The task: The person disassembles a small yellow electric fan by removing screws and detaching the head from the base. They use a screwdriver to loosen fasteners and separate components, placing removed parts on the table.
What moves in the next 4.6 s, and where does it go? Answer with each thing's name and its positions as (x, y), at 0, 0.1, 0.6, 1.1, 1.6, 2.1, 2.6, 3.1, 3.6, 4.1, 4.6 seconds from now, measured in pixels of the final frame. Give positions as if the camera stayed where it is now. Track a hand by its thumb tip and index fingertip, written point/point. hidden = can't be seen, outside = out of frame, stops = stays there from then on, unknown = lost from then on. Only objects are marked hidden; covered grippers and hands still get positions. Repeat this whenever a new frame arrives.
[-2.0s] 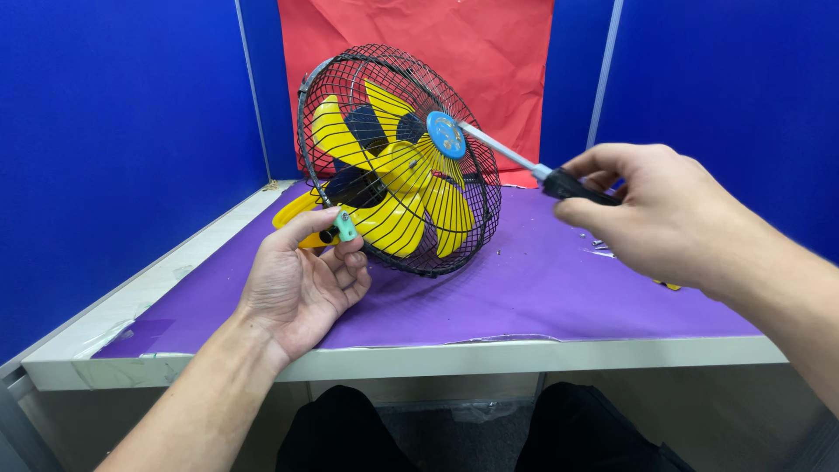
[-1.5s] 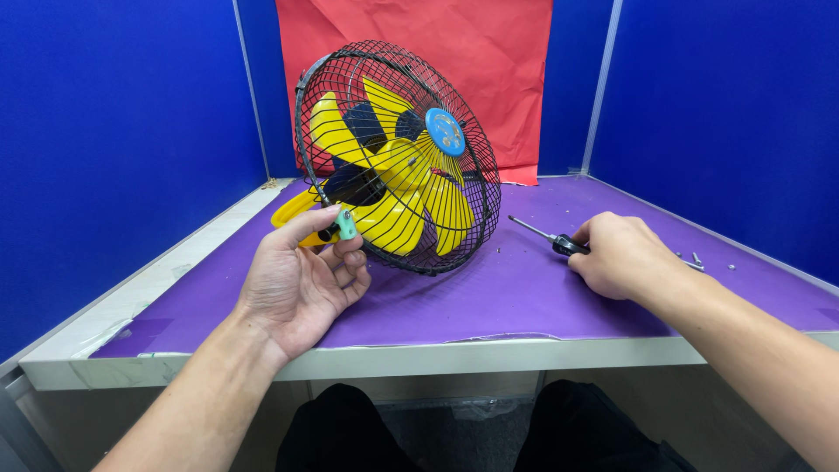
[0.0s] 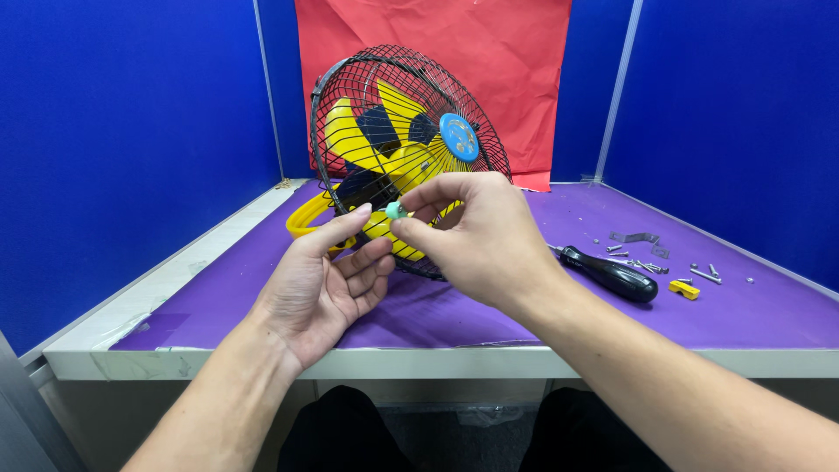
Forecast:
mint green plastic knob: (395, 210) (417, 210) (529, 249) (538, 252) (547, 255) (543, 253) (536, 252) (534, 256) (535, 254) (534, 254) (528, 257)
small silver screw: (380, 210) (404, 211) (519, 251) (527, 253) (536, 254) (532, 252) (536, 253) stops
left hand: (360, 215)/(374, 218) (357, 215)/(370, 221) (374, 254)/(375, 269) (446, 291)/(430, 315) (548, 288)/(517, 256) (543, 259)/(519, 244) (522, 249)/(520, 258) (527, 247)/(522, 259) (534, 255)/(525, 260) stops
right hand: (399, 228)/(408, 212) (424, 229)/(431, 214) (532, 261)/(530, 257) (542, 263)/(539, 259) (550, 267)/(549, 260) (550, 263)/(547, 257) (546, 263)/(536, 255) (541, 266)/(532, 259) (548, 259)/(534, 257) (550, 261)/(539, 258) (552, 262)/(543, 258)

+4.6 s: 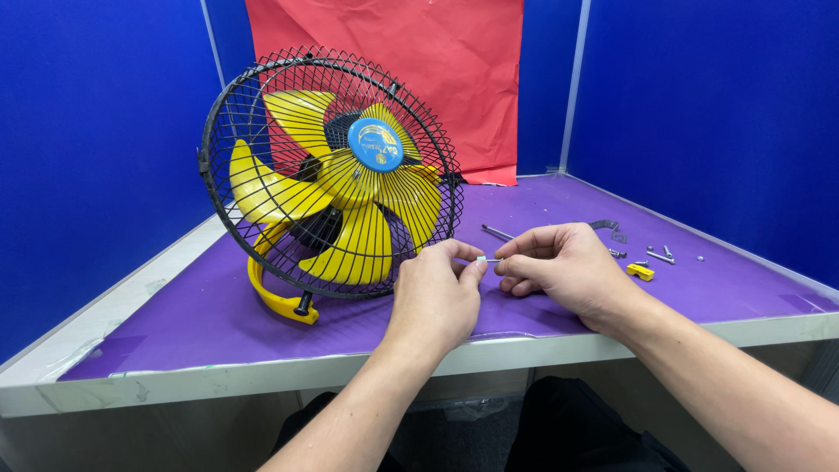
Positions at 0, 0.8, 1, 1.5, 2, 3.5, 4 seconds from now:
mint green plastic knob: (481, 260) (483, 274) (481, 262) (485, 268) (485, 267) (627, 269) (630, 269)
small silver screw: (493, 260) (612, 201) (628, 237) (605, 254) hidden hidden hidden
left hand: (482, 263)/(479, 259) (481, 262)/(479, 263) (481, 265)/(478, 262) (486, 273)/(479, 261) (486, 280)/(480, 260) (509, 295)/(491, 278) (510, 295)/(493, 280)
right hand: (506, 262)/(498, 259) (621, 217)/(623, 207) (639, 245)/(639, 240) (614, 262)/(621, 255) (574, 234)/(576, 230) (636, 278)/(646, 270) (637, 279)/(646, 272)

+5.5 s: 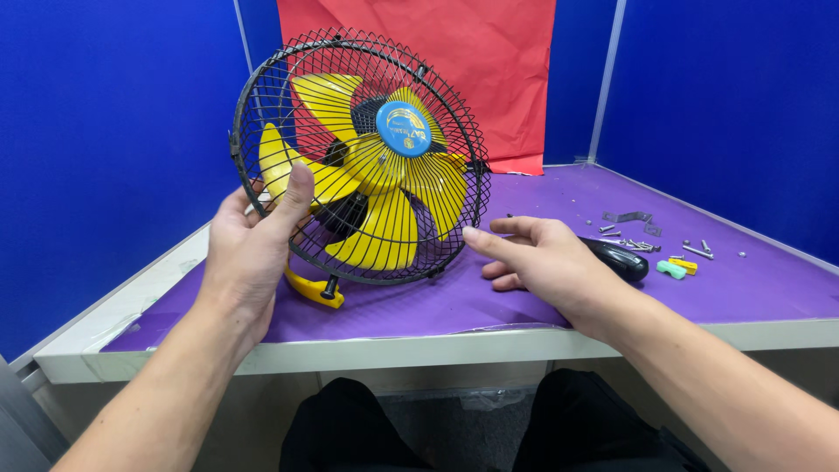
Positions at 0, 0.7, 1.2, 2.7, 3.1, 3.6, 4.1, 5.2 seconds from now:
caged fan head with yellow blades: (366, 160) (385, 159) (432, 160) (495, 143) (496, 142) (494, 142) (494, 143) (467, 131)
fan stand with yellow curved arm and blue base: (307, 286) (307, 286) (307, 286) (307, 286) (307, 286) (385, 171) (330, 155) (264, 174)
left hand: (303, 171)/(292, 176) (351, 174)/(353, 182) (399, 167)/(403, 176) (493, 154)/(484, 147) (408, 121)/(425, 141) (357, 214)/(351, 223) (323, 199)/(320, 218) (254, 221)/(264, 238)
right hand: (471, 235)/(485, 238) (491, 208)/(475, 231) (511, 198)/(524, 212) (494, 229)/(557, 155) (500, 224)/(560, 159) (498, 227)/(557, 160) (497, 226)/(557, 158) (461, 186)/(513, 143)

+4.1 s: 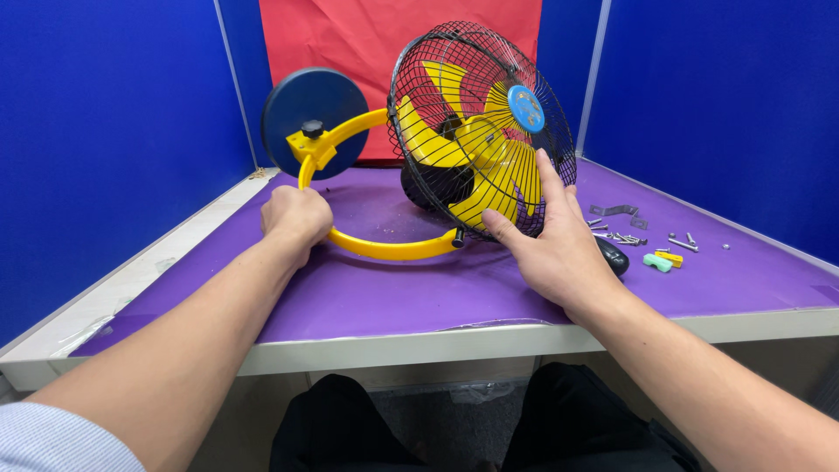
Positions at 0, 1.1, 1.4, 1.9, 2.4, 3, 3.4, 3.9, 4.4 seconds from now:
caged fan head with yellow blades: (481, 135) (453, 124) stops
fan stand with yellow curved arm and blue base: (313, 148) (248, 168) (259, 172) (254, 171) (251, 178) (260, 183) (251, 190) (264, 194) (316, 210)
left hand: (308, 194)/(306, 214) (237, 218)/(248, 234) (241, 222)/(250, 235) (239, 220)/(250, 235) (262, 229)/(267, 251) (230, 170)/(160, 155) (217, 162)/(206, 167) (216, 176)/(217, 187) (275, 224)/(279, 227)
right hand: (485, 220)/(545, 151) (449, 179)/(501, 136) (448, 174)/(498, 134) (458, 170)/(492, 137) (421, 266)/(415, 229) (447, 265)/(446, 267) (458, 247)/(456, 226) (475, 216)/(495, 183) (432, 248)/(438, 220)

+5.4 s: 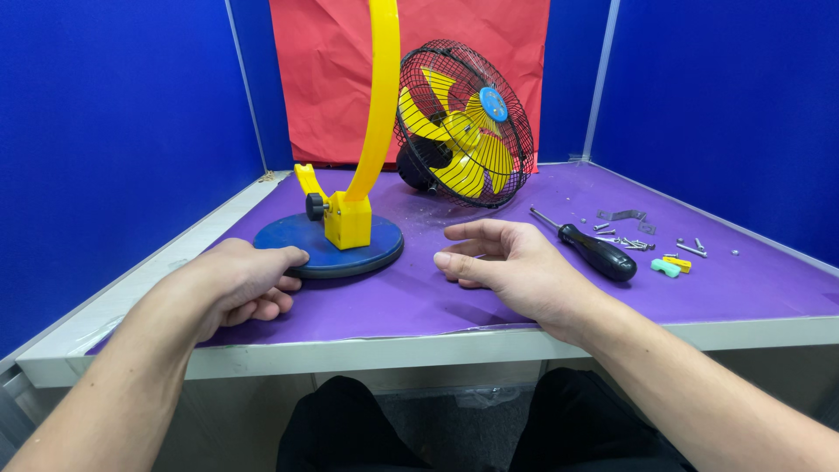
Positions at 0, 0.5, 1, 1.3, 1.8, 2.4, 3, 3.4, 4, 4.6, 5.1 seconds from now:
fan stand with yellow curved arm and blue base: (347, 220) (350, 228) (350, 227) (364, 228) (412, 229) (424, 227) (448, 223) (451, 226) (448, 227) (451, 221) (450, 219)
black star knob bolt: (315, 206) (315, 206) (315, 218) (329, 219) (404, 227) (404, 227) (470, 221) (473, 226) (472, 222) (470, 215) (472, 204)
left hand: (302, 259)/(291, 296) (320, 265)/(292, 304) (331, 243)/(311, 211) (346, 231)/(326, 213) (380, 210)/(330, 201) (288, 172)/(299, 191) (368, 264)/(358, 226) (367, 171)/(396, 187) (434, 206)/(448, 204) stops
right hand: (441, 261)/(444, 238) (443, 263)/(445, 241) (445, 259)/(447, 240) (443, 259)/(445, 239) (432, 262)/(446, 241) (427, 280)/(442, 272) (475, 227)/(493, 235) (468, 210)/(473, 223) (463, 232)/(466, 213) (466, 211)/(479, 211) (465, 226)/(482, 192)

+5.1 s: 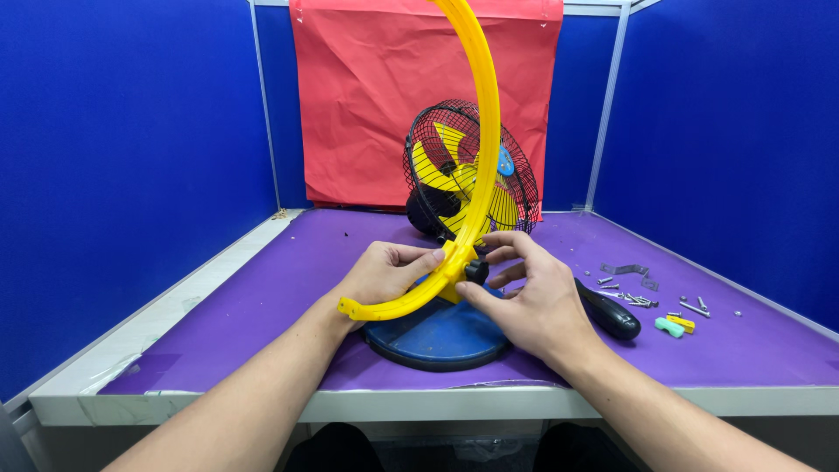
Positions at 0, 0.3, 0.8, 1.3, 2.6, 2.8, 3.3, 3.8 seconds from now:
black star knob bolt: (477, 271) (476, 270) (479, 268) (482, 276) (497, 303) (502, 306) (560, 272) (688, 279)
right hand: (469, 284)/(486, 251) (468, 285)/(480, 259) (468, 277)/(484, 266) (465, 280)/(484, 259) (462, 313)/(477, 279) (481, 320)/(496, 281) (566, 284)/(570, 270) (685, 287)/(704, 280)

